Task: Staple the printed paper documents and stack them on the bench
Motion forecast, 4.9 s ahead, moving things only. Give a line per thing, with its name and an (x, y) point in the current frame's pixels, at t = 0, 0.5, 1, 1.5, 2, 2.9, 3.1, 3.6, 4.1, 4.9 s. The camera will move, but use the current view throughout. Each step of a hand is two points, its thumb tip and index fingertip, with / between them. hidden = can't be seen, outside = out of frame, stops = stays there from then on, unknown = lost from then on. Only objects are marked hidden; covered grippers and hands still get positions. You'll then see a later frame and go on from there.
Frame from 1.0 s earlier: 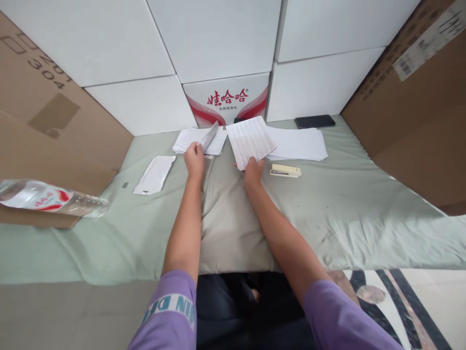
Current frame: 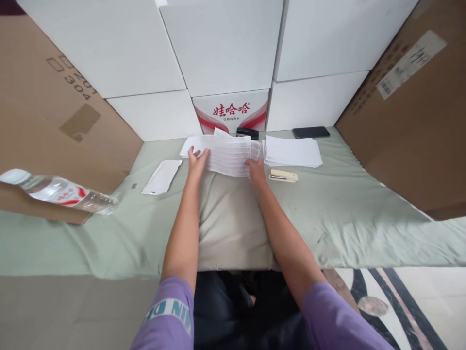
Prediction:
bundle of sheets printed with tables: (232, 157) (236, 178) (229, 177) (231, 177) (235, 175) (228, 187) (236, 190) (244, 194) (249, 193) (251, 195)
left hand: (211, 151)/(202, 146) (217, 170)/(211, 160) (212, 171)/(207, 167) (215, 174)/(212, 171) (218, 175)/(216, 171) (215, 183)/(218, 180) (221, 188)/(223, 182) (226, 190)/(229, 185) (231, 190)/(233, 184) (233, 192)/(236, 188)
right hand: (246, 163)/(242, 160) (254, 183)/(247, 179) (254, 181)/(248, 172) (255, 175)/(250, 174) (259, 175)/(253, 175) (256, 181)/(252, 190) (261, 179)/(262, 190) (272, 184)/(269, 189) (277, 181)/(277, 185) (278, 164)/(278, 165)

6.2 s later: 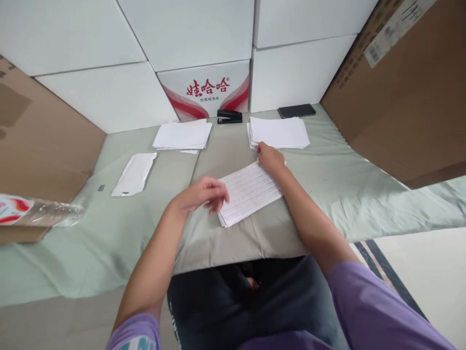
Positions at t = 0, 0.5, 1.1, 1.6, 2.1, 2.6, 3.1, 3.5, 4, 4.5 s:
bundle of sheets printed with tables: (247, 193) (247, 193) (248, 193) (247, 196) (248, 195) (247, 195) (248, 201) (250, 195) (239, 181) (242, 151)
left hand: (232, 189)/(227, 198) (260, 159)/(261, 161) (259, 160)/(255, 159) (258, 162)/(255, 158) (259, 159)/(255, 162) (258, 177)/(247, 168) (259, 179)/(247, 170) (246, 166)/(244, 168) (227, 151)/(225, 152) (222, 150)/(219, 155)
right hand: (263, 156)/(258, 153) (258, 156)/(258, 148) (266, 150)/(263, 151) (260, 155)/(260, 150) (264, 150)/(262, 150) (269, 143)/(268, 145) (270, 143)/(268, 145) (265, 141)/(262, 146) (251, 155)/(249, 156) (258, 140)/(259, 145)

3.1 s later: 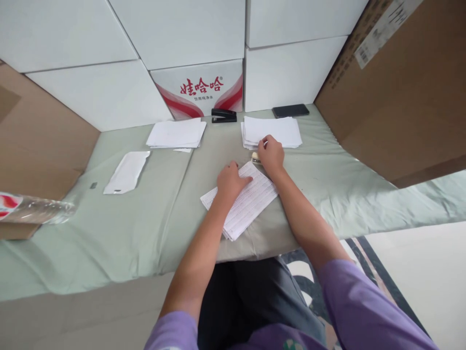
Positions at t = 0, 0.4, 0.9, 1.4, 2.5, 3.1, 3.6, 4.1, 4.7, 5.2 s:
bundle of sheets printed with tables: (240, 199) (242, 194) (230, 180) (233, 151) (274, 130) stops
left hand: (251, 178)/(239, 169) (237, 165)/(235, 167) (219, 150)/(217, 151) (213, 149)/(211, 155) (219, 151)/(216, 149) (220, 152)/(220, 155) (220, 153)/(221, 156) unknown
right hand: (262, 142)/(261, 144) (257, 141)/(253, 146) (242, 154)/(241, 155) (248, 139)/(250, 145) (271, 142)/(264, 135) (270, 145)/(263, 139) (266, 142)/(257, 137) (214, 165)/(202, 163) (212, 164)/(208, 164) (212, 163)/(208, 163)

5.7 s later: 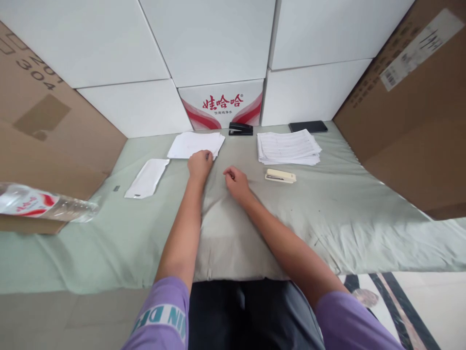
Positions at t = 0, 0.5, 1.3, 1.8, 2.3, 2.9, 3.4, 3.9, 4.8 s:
paper bundle with plain white cover: hidden hidden hidden (197, 145) (175, 132) (193, 148) (192, 145) (183, 128) (242, 162)
left hand: (210, 154)/(210, 155) (217, 157)/(213, 152) (209, 153)/(210, 154) (199, 148)/(200, 150) (159, 139)/(165, 137) (185, 159)/(172, 154) (177, 148)/(178, 144) (176, 127)/(171, 118) (184, 160)/(175, 155)
right hand: (228, 176)/(223, 175) (227, 176)/(223, 176) (226, 176)/(222, 176) (227, 177)/(222, 176) (227, 177)/(222, 177) (226, 178)/(222, 177) (226, 178)/(222, 178) (224, 175)/(223, 173) (240, 161)/(243, 159)

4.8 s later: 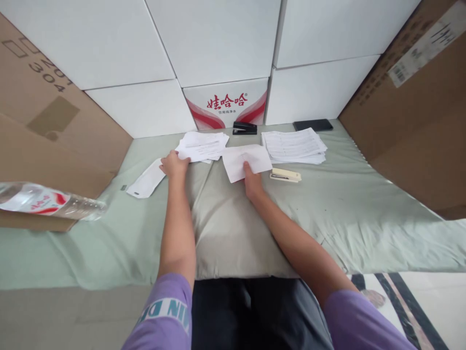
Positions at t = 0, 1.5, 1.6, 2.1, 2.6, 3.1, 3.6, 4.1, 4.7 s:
paper bundle with plain white cover: (246, 161) (253, 153) (256, 144) (252, 168) (230, 169) (231, 174) (231, 179) (229, 175) (228, 179)
left hand: (189, 159)/(180, 155) (186, 151)/(188, 152) (188, 161)/(189, 163) (197, 164)/(198, 162) (205, 175)/(209, 166) (210, 182)/(208, 171) (208, 179)/(208, 173) (208, 171)/(208, 166) (203, 171)/(203, 164)
right hand: (244, 160)/(247, 158) (248, 165)/(250, 157) (257, 161)/(259, 153) (278, 171)/(272, 160) (255, 170)/(252, 165) (257, 175)/(266, 167) (258, 176)/(260, 170) (257, 170)/(252, 168) (252, 187)/(238, 185)

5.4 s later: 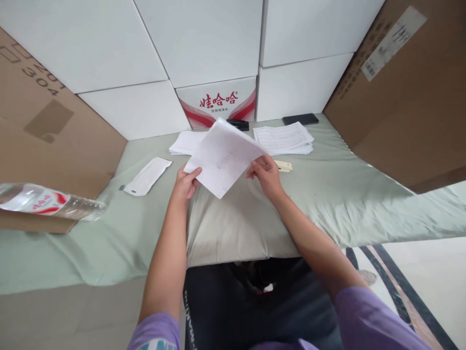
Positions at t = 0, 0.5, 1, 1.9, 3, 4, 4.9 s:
paper bundle with plain white cover: (224, 157) (234, 164) (233, 193) (253, 195) (256, 194) (259, 199) (262, 202)
cream stapler: (281, 166) (281, 166) (281, 166) (281, 166) (281, 166) (270, 167) (269, 168)
left hand: (202, 169)/(200, 162) (210, 181)/(212, 172) (216, 174)/(219, 171) (236, 182)/(224, 168) (243, 182)/(229, 166) (241, 192)/(238, 176) (246, 196)/(245, 188)
right hand: (251, 161)/(251, 157) (263, 155)/(256, 157) (248, 161)/(248, 170) (266, 175)/(266, 175) (272, 172)/(275, 176) (267, 167)/(268, 167) (266, 168)/(270, 169)

